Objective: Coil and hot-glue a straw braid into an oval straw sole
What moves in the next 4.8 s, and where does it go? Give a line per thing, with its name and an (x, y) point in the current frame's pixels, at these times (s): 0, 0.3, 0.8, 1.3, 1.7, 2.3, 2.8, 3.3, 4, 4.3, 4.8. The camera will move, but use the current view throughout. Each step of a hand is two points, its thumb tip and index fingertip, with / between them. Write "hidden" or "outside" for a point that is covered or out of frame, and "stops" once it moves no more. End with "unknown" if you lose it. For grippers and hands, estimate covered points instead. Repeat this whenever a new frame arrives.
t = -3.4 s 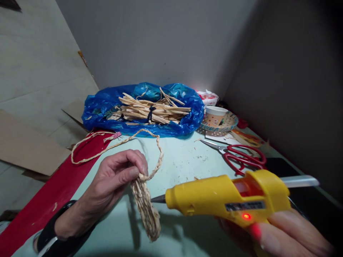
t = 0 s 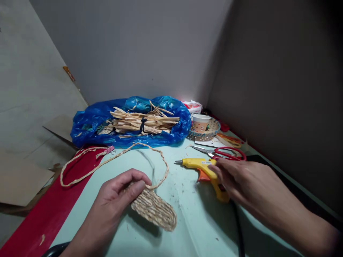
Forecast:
oval straw sole with trailing braid: (151, 207) (155, 212) (155, 210) (153, 208) (153, 208) (150, 205) (149, 199) (152, 203) (149, 214) (152, 216) (151, 210)
left hand: (147, 178)/(147, 186) (150, 183)/(150, 192) (154, 184)/(154, 194) (157, 186)/(154, 194) (157, 186)/(154, 193) (151, 182)/(150, 190) (150, 177)/(148, 185) (150, 181)/(154, 186) (156, 192)/(158, 191) (158, 201)/(157, 209) (161, 199)/(160, 190)
right hand: (210, 172)/(220, 182) (179, 187)/(162, 194) (179, 198)/(182, 222) (178, 197)/(174, 220) (180, 203)/(173, 223) (181, 216)/(173, 218) (165, 212)/(168, 209) (168, 218)/(165, 202) (168, 222)/(164, 211) (168, 217)/(164, 215) (168, 219)/(165, 206)

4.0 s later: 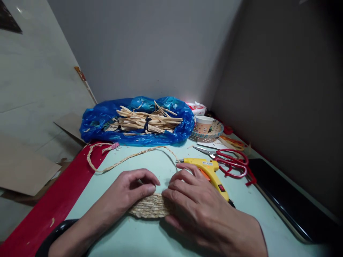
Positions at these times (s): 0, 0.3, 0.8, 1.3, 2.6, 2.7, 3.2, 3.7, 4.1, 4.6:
oval straw sole with trailing braid: (150, 206) (153, 209) (152, 203) (156, 207) (155, 204) (154, 203) (160, 171) (170, 152) (165, 156) (167, 165)
left hand: (158, 187)/(159, 187) (159, 195)/(157, 203) (162, 193)/(161, 186) (162, 197)/(160, 201) (159, 190)/(163, 186) (153, 178)/(160, 173) (135, 158)/(130, 155) (168, 164)/(173, 166) (171, 160)/(171, 162) (173, 166)/(174, 167)
right hand: (168, 214)/(164, 205) (168, 211)/(164, 209) (168, 212)/(165, 200) (181, 200)/(171, 194) (175, 208)/(171, 198) (177, 206)/(173, 196) (182, 179)/(184, 169) (191, 169)/(200, 161) (184, 174)/(192, 169) (180, 177)/(180, 175)

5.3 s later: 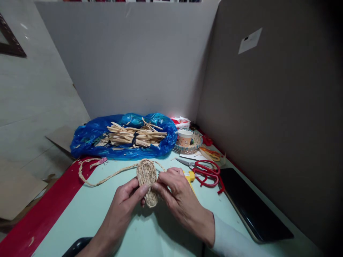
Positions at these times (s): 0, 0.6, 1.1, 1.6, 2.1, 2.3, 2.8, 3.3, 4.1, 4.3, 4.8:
oval straw sole with trailing braid: (148, 183) (149, 184) (150, 187) (136, 175) (131, 174) (124, 172) (150, 185) (154, 189) (156, 197) (159, 190) (136, 231)
left hand: (151, 184)/(148, 196) (152, 183)/(155, 187) (154, 187)/(150, 198) (143, 175)/(142, 180) (136, 173)/(134, 181) (132, 171)/(129, 179) (153, 182)/(156, 188) (154, 180)/(162, 185) (150, 187)/(147, 202) (148, 192)/(142, 206) (132, 169)/(129, 181)
right hand: (153, 182)/(165, 195) (164, 170)/(161, 180) (157, 183)/(160, 191) (156, 181)/(153, 177) (173, 158)/(176, 164) (178, 154)/(180, 163) (165, 169)/(183, 183) (167, 166)/(162, 166) (155, 180)/(161, 189) (160, 171)/(164, 181) (147, 191)/(142, 194)

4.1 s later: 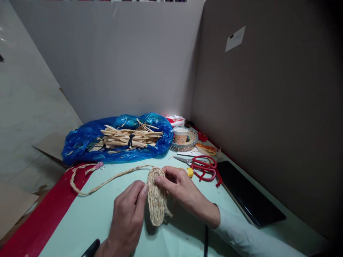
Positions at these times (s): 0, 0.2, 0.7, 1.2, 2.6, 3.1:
oval straw sole with trailing braid: (156, 196) (159, 189) (139, 232) stops
left hand: (150, 187)/(148, 202) (148, 192)/(143, 206) (130, 171)/(127, 183) unknown
right hand: (154, 179)/(161, 187) (158, 170)/(164, 180) (147, 191)/(142, 195) (150, 172)/(149, 173) outside outside

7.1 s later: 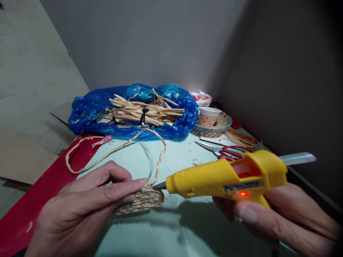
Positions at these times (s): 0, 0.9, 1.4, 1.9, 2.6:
oval straw sole with trailing braid: (138, 201) (137, 197) (136, 195) (134, 193) (132, 191)
left hand: (141, 193)/(139, 186) (134, 193)/(140, 182) (134, 191)/(137, 182) (127, 187)/(134, 177) (130, 182)/(130, 175)

